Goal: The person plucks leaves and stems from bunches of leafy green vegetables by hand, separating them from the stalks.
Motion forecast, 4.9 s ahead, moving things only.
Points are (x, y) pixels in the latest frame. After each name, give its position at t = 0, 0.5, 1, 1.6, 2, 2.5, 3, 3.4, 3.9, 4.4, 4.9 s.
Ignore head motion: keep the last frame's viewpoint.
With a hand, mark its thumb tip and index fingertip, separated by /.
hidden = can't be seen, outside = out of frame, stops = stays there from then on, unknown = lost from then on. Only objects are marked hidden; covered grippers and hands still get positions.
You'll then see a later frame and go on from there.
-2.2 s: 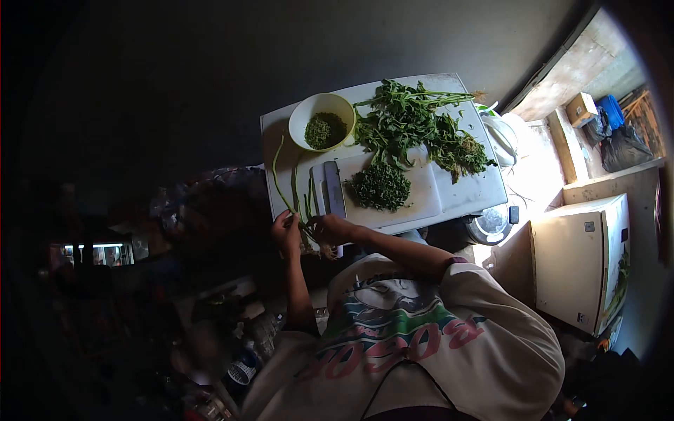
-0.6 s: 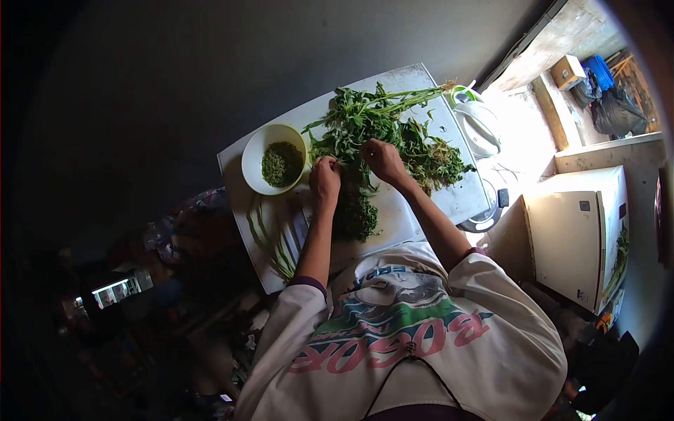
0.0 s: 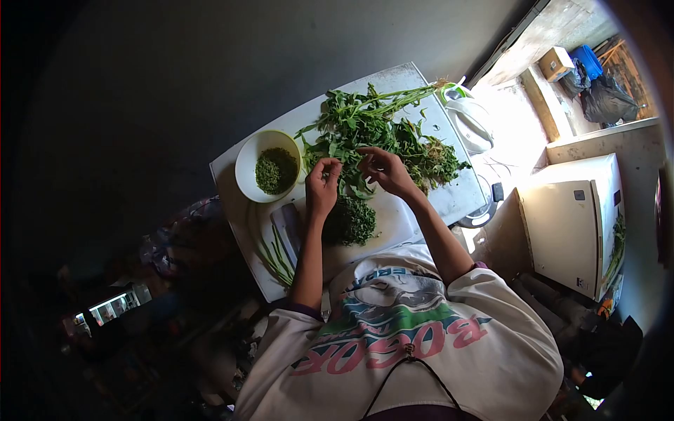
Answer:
small leafy sprig: (349, 168) (348, 169) (341, 156) (369, 176) (386, 197) (369, 184) (349, 169) hidden hidden hidden hidden
left hand: (336, 164)/(336, 164) (334, 172)/(336, 170) (292, 168)/(298, 152) (365, 163)/(362, 152) (386, 179)/(387, 176) (365, 161)/(371, 157) (345, 148)/(343, 144) (357, 144)/(348, 137) (401, 164)/(400, 145) (406, 151)/(415, 137) (410, 155)/(412, 140)
right hand: (365, 169)/(359, 151) (358, 163)/(356, 157) (364, 154)/(360, 147) (381, 146)/(376, 148) (416, 121)/(410, 121) (446, 157)/(448, 159) (409, 165)/(411, 152) (407, 166)/(411, 153) (427, 170)/(433, 149) (437, 167)/(443, 144) (447, 174)/(451, 156)

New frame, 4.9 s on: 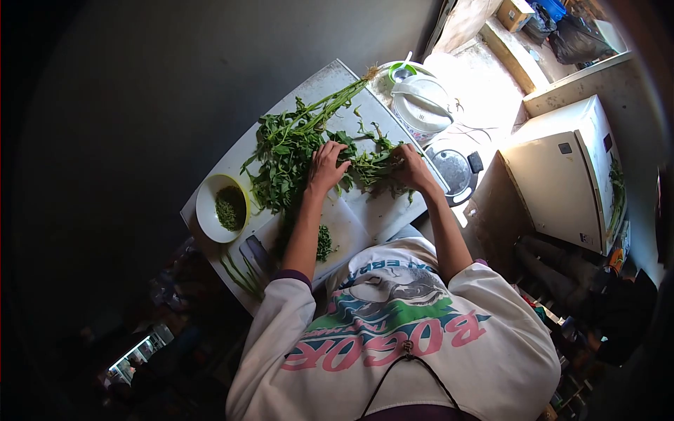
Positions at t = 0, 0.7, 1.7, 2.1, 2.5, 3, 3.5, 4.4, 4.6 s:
pile of root and leaf scraps: (383, 168) (390, 172) (390, 172) (390, 172) (396, 174) (390, 174) stops
broad-leaved sprig: hidden (375, 152) (379, 117) (393, 132) (404, 130) (385, 145) (380, 144) (360, 125) (351, 121)
left hand: (348, 164)/(346, 148) (339, 160)/(336, 146) (353, 152)/(353, 146) (369, 170)/(366, 168) (392, 200)/(385, 175) (390, 172)/(389, 157) (391, 169)/(379, 147) (366, 146)/(349, 133) (357, 143)/(341, 131)
right hand: (393, 173)/(393, 152) (384, 145)/(386, 146) (395, 108)/(390, 124) (415, 106)/(403, 117) (432, 96)/(415, 103) (419, 108)/(402, 115) (419, 125)/(416, 120) (399, 172)/(404, 171) (406, 167)/(411, 168)

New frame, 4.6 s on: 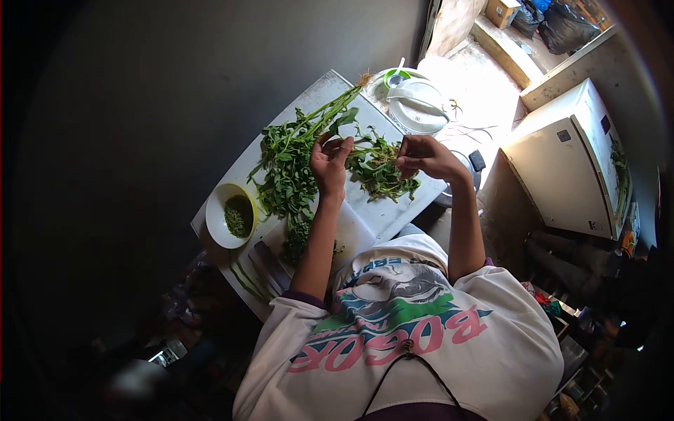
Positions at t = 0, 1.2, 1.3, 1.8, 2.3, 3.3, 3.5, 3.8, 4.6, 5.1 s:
broad-leaved sprig: (343, 121) (303, 155) (298, 157) hidden hidden hidden hidden hidden hidden hidden
thin leafy sprig: hidden hidden hidden hidden hidden hidden (359, 159) (359, 148) (343, 150) (346, 155)
left hand: (351, 141)/(335, 132) (307, 164)/(298, 164) (304, 171)/(291, 168) (371, 177)/(370, 164) (357, 157)/(360, 151) (315, 161)/(280, 157) (320, 162)/(303, 150) (352, 159)/(344, 147) (328, 155)/(327, 151) (336, 157)/(338, 153)
right hand: (398, 158)/(403, 160) (406, 160)/(410, 151) (397, 165)/(404, 158) (397, 158)/(397, 157) (409, 165)/(408, 154) (360, 167)/(364, 157) (363, 162)/(367, 162) (369, 152)/(371, 151) (367, 152)/(370, 148) (399, 168)/(398, 150)

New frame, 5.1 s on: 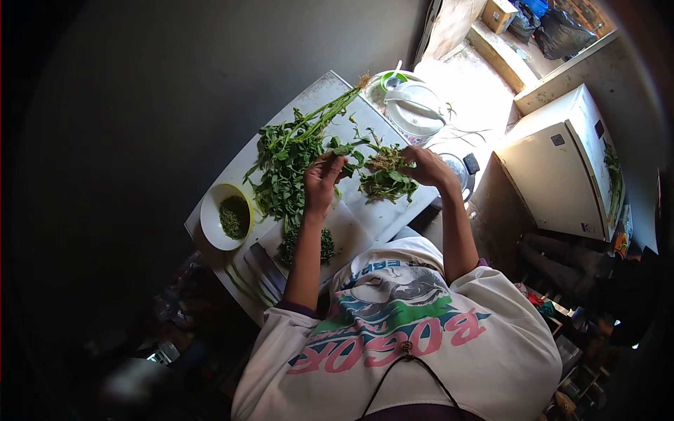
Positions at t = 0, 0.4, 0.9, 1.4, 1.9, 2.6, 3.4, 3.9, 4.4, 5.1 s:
thin leafy sprig: (349, 157) (356, 161) (358, 164) (365, 165) (363, 169) hidden hidden hidden hidden hidden
green leaf sprig: hidden hidden hidden hidden hidden (378, 175) (370, 169) (366, 162) (331, 160) hidden
left hand: (338, 159)/(340, 154) (344, 164)/(353, 159) (332, 157)/(351, 149) (335, 157)/(353, 146) (353, 164)/(363, 156) (381, 177)/(372, 172) (363, 173)/(369, 174) (364, 168)/(365, 167) (331, 167)/(329, 165) (378, 179)/(373, 168)
right hand: (399, 171)/(399, 152) (369, 158)/(365, 157) (392, 146)/(388, 152) (384, 161)/(384, 158) (370, 165)/(366, 162) (400, 167)/(402, 164) (395, 171)/(398, 166) (385, 168)/(384, 171) (407, 172)/(405, 165) (409, 173)/(410, 168)

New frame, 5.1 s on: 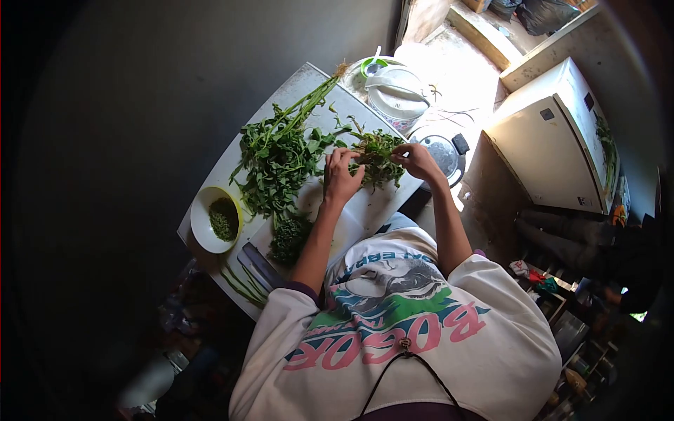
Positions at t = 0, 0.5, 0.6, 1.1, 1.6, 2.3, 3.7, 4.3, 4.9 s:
small leafy sprig: (371, 161) (377, 167) (376, 168) (371, 169) (349, 171) (309, 153) hidden hidden hidden
left hand: (362, 167)/(356, 156) (370, 156)/(378, 167) (371, 157)/(378, 162) (369, 165)/(371, 167) (348, 170)/(345, 170) (314, 156)/(294, 146) (367, 164)/(361, 163) (342, 146)/(335, 136) (334, 134)/(328, 124)
right hand: (394, 158)/(395, 153) (386, 163)/(382, 153) (385, 168)/(383, 163) (392, 162)/(390, 158) (385, 164)/(392, 154) (395, 155)/(398, 158) (355, 137)/(349, 132) (363, 137)/(363, 126) (365, 122)/(358, 116)

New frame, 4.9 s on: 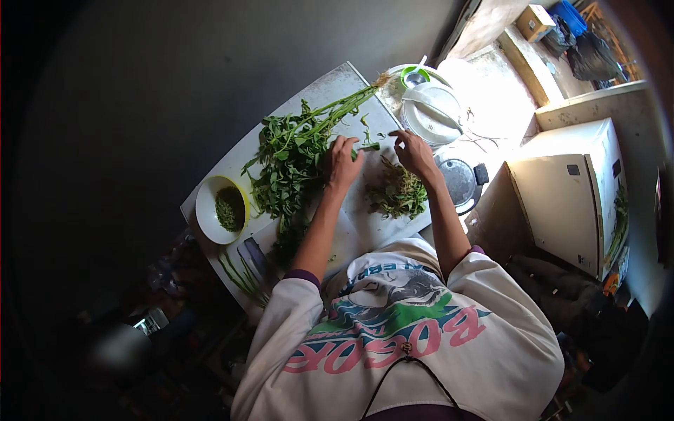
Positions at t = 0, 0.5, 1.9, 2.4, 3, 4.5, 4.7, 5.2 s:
bunch of leafy stalks with roots: (332, 112) (332, 112) (323, 111) (318, 114) (322, 125) (340, 179) (340, 189) (314, 184)
left hand: (360, 152)/(357, 140) (354, 148)/(352, 147) (318, 117)/(314, 113) (310, 116)/(305, 113) (311, 132)/(309, 128) (359, 200)/(360, 201) (359, 208)/(361, 204) (344, 221)/(342, 211)
right hand: (396, 147)/(391, 138) (396, 158)/(394, 156) (335, 124)/(337, 123) (367, 115)/(372, 114) (400, 169)/(398, 166) (370, 216)/(376, 204) (371, 213)/(372, 213) (359, 222)/(355, 211)

